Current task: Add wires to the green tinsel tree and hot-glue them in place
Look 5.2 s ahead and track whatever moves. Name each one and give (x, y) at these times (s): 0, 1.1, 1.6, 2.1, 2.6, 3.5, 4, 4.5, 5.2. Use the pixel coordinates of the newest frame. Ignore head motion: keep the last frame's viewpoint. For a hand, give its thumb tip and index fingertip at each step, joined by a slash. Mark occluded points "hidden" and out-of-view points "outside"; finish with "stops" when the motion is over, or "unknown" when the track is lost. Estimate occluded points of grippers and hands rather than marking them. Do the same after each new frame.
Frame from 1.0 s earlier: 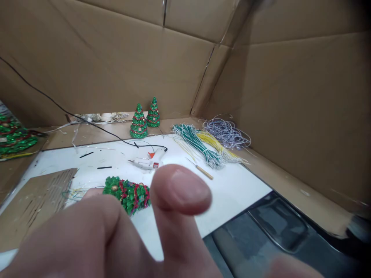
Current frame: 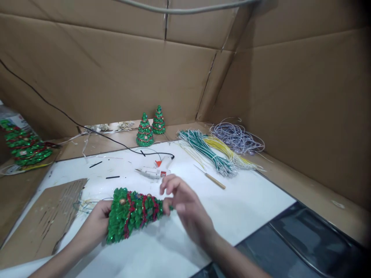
green tinsel tree with red garland and silver star: (134, 212) (140, 208) (139, 211) (138, 211) (138, 210) (138, 210) (139, 209) (138, 209) (139, 200)
left hand: (131, 218)/(126, 226) (135, 216)/(125, 227) (136, 214)/(128, 228) (135, 219)/(129, 226) (135, 218)/(124, 229) (134, 213)/(134, 217) (111, 215)/(117, 218) (108, 244)/(118, 228) (122, 218)/(131, 195)
right hand: (177, 209)/(169, 195) (171, 166)/(164, 164) stops

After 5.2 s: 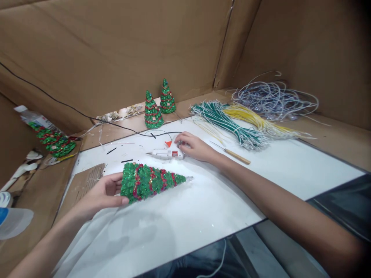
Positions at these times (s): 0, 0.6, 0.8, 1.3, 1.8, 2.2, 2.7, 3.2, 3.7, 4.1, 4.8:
yellow and white wire: hidden hidden hidden (210, 132) (211, 132) (216, 123) (211, 128) (212, 117) (184, 106) (134, 171) (107, 201)
left hand: (132, 198)/(141, 177) (133, 183)/(141, 172) (132, 181)/(140, 171) (132, 184)/(140, 175) (132, 184)/(140, 177) (132, 184)/(140, 177) (132, 184)/(140, 176) (132, 183)/(140, 175) (127, 181)/(127, 178) (97, 197)/(102, 193) (81, 206)/(85, 211)
right hand: (182, 147)/(175, 145) (182, 145)/(175, 143) (196, 132)/(192, 130) (228, 142)/(232, 144) (226, 142)/(228, 144) (230, 122)/(227, 125) (221, 128)/(226, 134) (227, 115)/(226, 121) (211, 110)/(208, 120) (145, 172)/(143, 178) (106, 217)/(107, 210)

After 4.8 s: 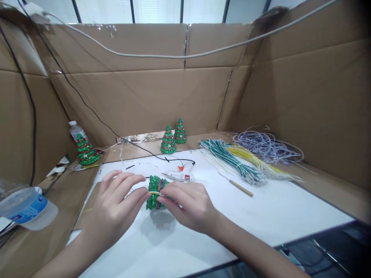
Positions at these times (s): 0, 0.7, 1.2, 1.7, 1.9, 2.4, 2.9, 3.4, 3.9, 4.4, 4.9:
yellow and white wire: (155, 193) (155, 195) (164, 179) (173, 172) (169, 174) (160, 186) (177, 177) (177, 181) (176, 181) (170, 183) (176, 182)
left hand: (143, 191)/(146, 194) (144, 193)/(146, 198) (146, 196)/(147, 177) (136, 176)/(143, 182) (139, 178)/(146, 177) (153, 191)/(162, 182) (148, 181)/(148, 179) (151, 189)/(160, 183) (150, 189)/(160, 185) (154, 192)/(163, 189) (161, 190)/(165, 188)
right hand: (160, 199)/(162, 194) (166, 197)/(163, 195) (186, 183)/(180, 183) (209, 169)/(207, 171) (202, 169)/(198, 164) (169, 184)/(169, 186) (184, 174)/(183, 179) (182, 179)/(183, 186) (181, 178)/(180, 184) (178, 182)/(175, 187) (183, 181)/(182, 187)

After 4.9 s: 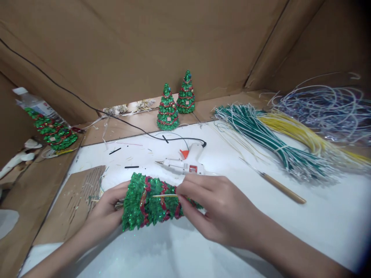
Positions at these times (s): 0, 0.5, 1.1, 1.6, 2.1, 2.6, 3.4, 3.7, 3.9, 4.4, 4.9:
green tinsel tree with red garland and silver star: (155, 202) (152, 204) (150, 207) (150, 207) (149, 207) (150, 204) (149, 203) (148, 202) (148, 202) (148, 202) (156, 202)
yellow and white wire: (169, 195) (174, 199) (172, 194) (162, 197) (154, 201) (155, 199) (152, 199) (151, 199) (151, 198) hidden hidden
left hand: (144, 203)/(152, 200) (127, 193)/(131, 201) (91, 194)/(92, 203) (90, 194)/(98, 189) (130, 206)/(144, 210) (133, 200)/(147, 202) (141, 202)/(153, 198) (143, 202)/(153, 195) (142, 200)/(153, 195) (141, 200)/(149, 204) (142, 204)/(146, 210)
right hand: (183, 197)/(180, 202) (197, 198)/(185, 201) (188, 194)/(186, 200) (175, 197)/(167, 200) (165, 202)/(156, 204) (163, 198)/(160, 202) (159, 199)/(156, 204) (158, 198)/(153, 203) (157, 199)/(153, 204) (158, 200)/(154, 204) (204, 153)/(190, 151)

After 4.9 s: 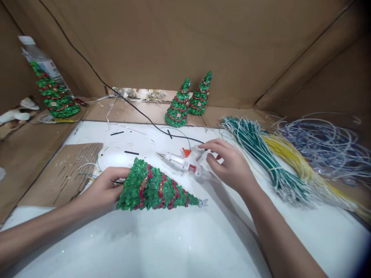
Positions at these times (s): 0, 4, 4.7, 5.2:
white hot glue gun: (185, 164) (209, 172) (211, 173) (216, 173)
left hand: (142, 188)/(145, 195) (131, 173)/(125, 180) unknown
right hand: (209, 155)/(196, 149) (202, 169)/(211, 172) (204, 171)/(213, 173) (209, 169)/(217, 173)

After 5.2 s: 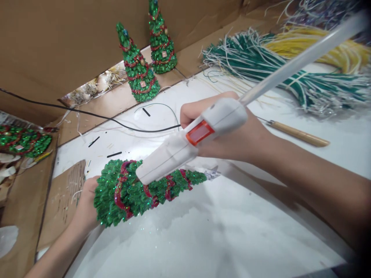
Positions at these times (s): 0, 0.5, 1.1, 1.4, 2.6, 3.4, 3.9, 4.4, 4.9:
white hot glue gun: (192, 140) (194, 142) (194, 142) (193, 142) (189, 138) (193, 138) (194, 138) (196, 137) (205, 123)
left hand: (122, 189)/(106, 207) (123, 187)/(99, 207) (124, 186)/(103, 208) (119, 188)/(103, 208) (115, 190)/(102, 211) (122, 187)/(100, 210) (120, 187)/(101, 209) (124, 188)/(101, 210) (118, 187)/(104, 208)
right hand: (184, 138)/(196, 138) (182, 139)/(197, 137) (178, 138)/(193, 137) (175, 139)/(192, 136) (182, 141)/(198, 138) (187, 139)/(197, 138) (188, 139)/(202, 136) (186, 140)/(199, 137) (189, 135)/(202, 133)

